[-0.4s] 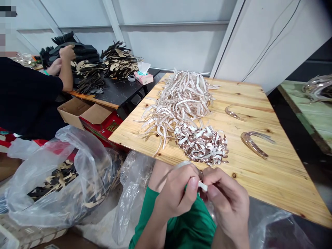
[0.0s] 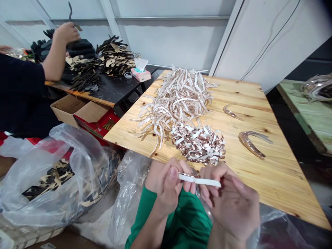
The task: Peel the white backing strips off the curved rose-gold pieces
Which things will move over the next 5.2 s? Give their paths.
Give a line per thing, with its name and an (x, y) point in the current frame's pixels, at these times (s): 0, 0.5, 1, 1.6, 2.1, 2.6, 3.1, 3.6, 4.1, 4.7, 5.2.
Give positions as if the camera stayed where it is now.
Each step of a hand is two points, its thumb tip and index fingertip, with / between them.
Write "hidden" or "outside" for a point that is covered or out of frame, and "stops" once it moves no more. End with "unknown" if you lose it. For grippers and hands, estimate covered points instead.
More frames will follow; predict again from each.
curved rose-gold piece: (186, 177) (180, 177) (191, 174) (188, 174) (169, 174) (173, 175) (174, 175) (183, 172) (184, 172) (163, 180) (162, 179)
white backing strip: (203, 182) (198, 181) (211, 180) (219, 185) (210, 166) (205, 187) (215, 176) (232, 187) (236, 187) (201, 166) (190, 169)
left hand: (174, 166)/(180, 187) (197, 175)/(190, 187) (184, 161)/(188, 185) (198, 170)/(201, 194) (168, 168)/(181, 183) (189, 166)/(187, 183) (180, 165)/(189, 186) (203, 176)/(198, 189) (202, 174)/(200, 189) (168, 174)/(182, 185) (180, 175)/(185, 186)
right hand: (235, 176)/(218, 192) (194, 177)/(196, 192) (226, 166)/(226, 192) (238, 176)/(241, 202) (262, 174)/(230, 174) (188, 175)/(193, 190) (216, 165)/(220, 190) (220, 178)/(222, 205) (246, 176)/(247, 200) (186, 174)/(198, 176) (184, 173)/(188, 183)

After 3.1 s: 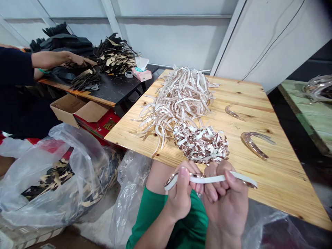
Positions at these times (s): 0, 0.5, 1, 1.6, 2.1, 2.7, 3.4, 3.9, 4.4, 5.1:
curved rose-gold piece: (177, 177) (187, 173) (188, 174) (166, 182) (165, 181) (172, 171) (176, 172) (176, 173) (178, 175) (180, 177)
white backing strip: (220, 178) (238, 189) (242, 190) (205, 168) (193, 171) (204, 180) (205, 177) (209, 180) (216, 186) (222, 187)
left hand: (184, 166)/(192, 188) (208, 178)/(202, 191) (206, 176)/(204, 191) (172, 176)/(186, 187) (184, 177)/(189, 188) (193, 168)/(192, 182) (194, 170)/(197, 187) (192, 171)/(196, 189) (193, 176)/(195, 194) (196, 181)/(196, 196)
right hand: (222, 167)/(225, 192) (227, 181)/(228, 208) (254, 179)/(254, 204) (190, 176)/(202, 178) (188, 175)/(192, 184) (193, 174)/(195, 188) (213, 171)/(210, 193) (218, 171)/(221, 200) (226, 176)/(228, 198) (235, 179)/(235, 197)

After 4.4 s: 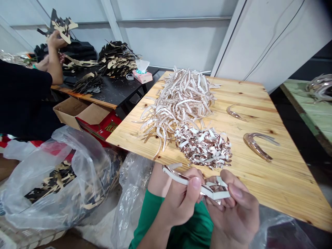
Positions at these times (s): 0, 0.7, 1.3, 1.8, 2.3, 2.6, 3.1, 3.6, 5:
curved rose-gold piece: (181, 178) (183, 180) (184, 176) (190, 179) (187, 188) (182, 200) (173, 204) hidden (184, 222)
white backing strip: (219, 190) (226, 191) (224, 184) (220, 184) (239, 190) (231, 183) (221, 181) (209, 193) (247, 168)
left hand: (196, 180)/(198, 198) (199, 184)/(199, 200) (198, 176)/(198, 194) (213, 190)/(206, 194) (214, 190)/(207, 208) (213, 205)/(206, 220) (197, 212)/(193, 220) outside (175, 170)/(195, 192)
right hand: (230, 180)/(233, 202) (240, 183)/(240, 201) (236, 176)/(237, 192) (230, 175)/(230, 202) (259, 183)/(253, 201) (242, 173)/(248, 196) (218, 190)/(220, 190) (216, 194)/(214, 211) (250, 168)/(243, 179)

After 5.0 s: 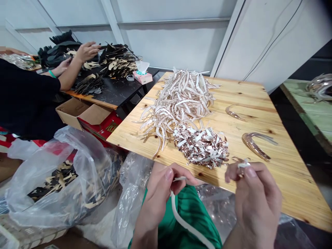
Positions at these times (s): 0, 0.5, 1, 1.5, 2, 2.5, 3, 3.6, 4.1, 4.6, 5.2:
curved rose-gold piece: (179, 217) (185, 188) (194, 174) (198, 178) (194, 179) (188, 218) (196, 196) (193, 216) (192, 227) (177, 222) (170, 205)
white backing strip: (242, 166) (252, 170) (218, 156) hidden hidden hidden hidden hidden hidden hidden hidden
left hand: (171, 168)/(191, 189) (182, 176)/(188, 176) (193, 179)/(199, 166) (196, 185)/(200, 167) (193, 186)/(197, 179) (194, 182)/(202, 182) (193, 182)/(203, 169) (195, 187)/(208, 186) (197, 190)/(199, 203) (200, 190)/(197, 201) (200, 186)/(195, 190)
right hand: (245, 166)/(238, 177) (253, 171)/(237, 169) (215, 155)/(218, 155) (241, 171)/(240, 170) (197, 182)/(189, 186) (200, 180)/(198, 190) (200, 175)/(195, 181) (205, 181)/(197, 194) (207, 184)/(203, 205) (210, 185)/(208, 206) (221, 188)/(224, 217)

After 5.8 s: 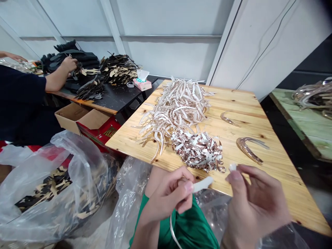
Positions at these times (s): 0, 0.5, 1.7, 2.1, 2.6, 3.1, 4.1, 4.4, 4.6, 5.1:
curved rose-gold piece: (172, 218) (167, 221) (175, 230) (176, 228) (180, 226) (187, 217) (189, 216) (180, 212) (178, 211) (201, 209)
small white backing scrap: (233, 167) (208, 159) hidden hidden hidden hidden hidden hidden hidden hidden
small white backing scrap: hidden hidden hidden hidden hidden hidden (205, 170) (201, 183) (201, 212) hidden
left hand: (191, 183)/(189, 191) (189, 187)/(185, 197) (191, 183)/(186, 202) (194, 185)/(191, 203) (197, 182)/(191, 199) (199, 177)/(196, 190) (200, 175)/(198, 193) (181, 162)/(183, 183) (179, 162)/(180, 186) (202, 168)/(200, 194)
right hand: (235, 169)/(247, 167) (209, 164)/(210, 148) (196, 182)/(199, 184) (197, 180)/(201, 185) (199, 179)/(204, 186) (200, 175)/(199, 175) (209, 171)/(206, 186) (198, 186)/(201, 183) (187, 210)/(203, 229) (219, 225)/(215, 241)

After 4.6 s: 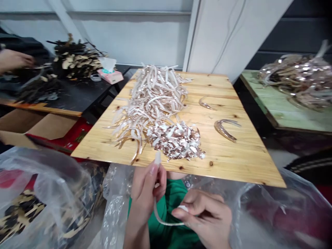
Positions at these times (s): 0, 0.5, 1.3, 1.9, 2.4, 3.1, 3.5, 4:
curved rose-gold piece: (158, 218) (180, 209) (178, 207) (172, 212) (163, 207) (152, 209) (151, 210) (160, 209)
left hand: (155, 162)/(161, 186) (179, 164)/(181, 191) (177, 164)/(178, 185) (170, 162)/(173, 188) (160, 161)/(168, 179) (152, 157)/(161, 179) (154, 161)/(156, 187) (158, 165)/(153, 185)
right hand: (169, 211)/(187, 225) (204, 210)/(203, 225) (213, 192)/(209, 205) (213, 185)/(212, 186) (187, 154)/(192, 156) (162, 168)/(162, 163) (161, 164)/(162, 166) (162, 177)/(156, 179)

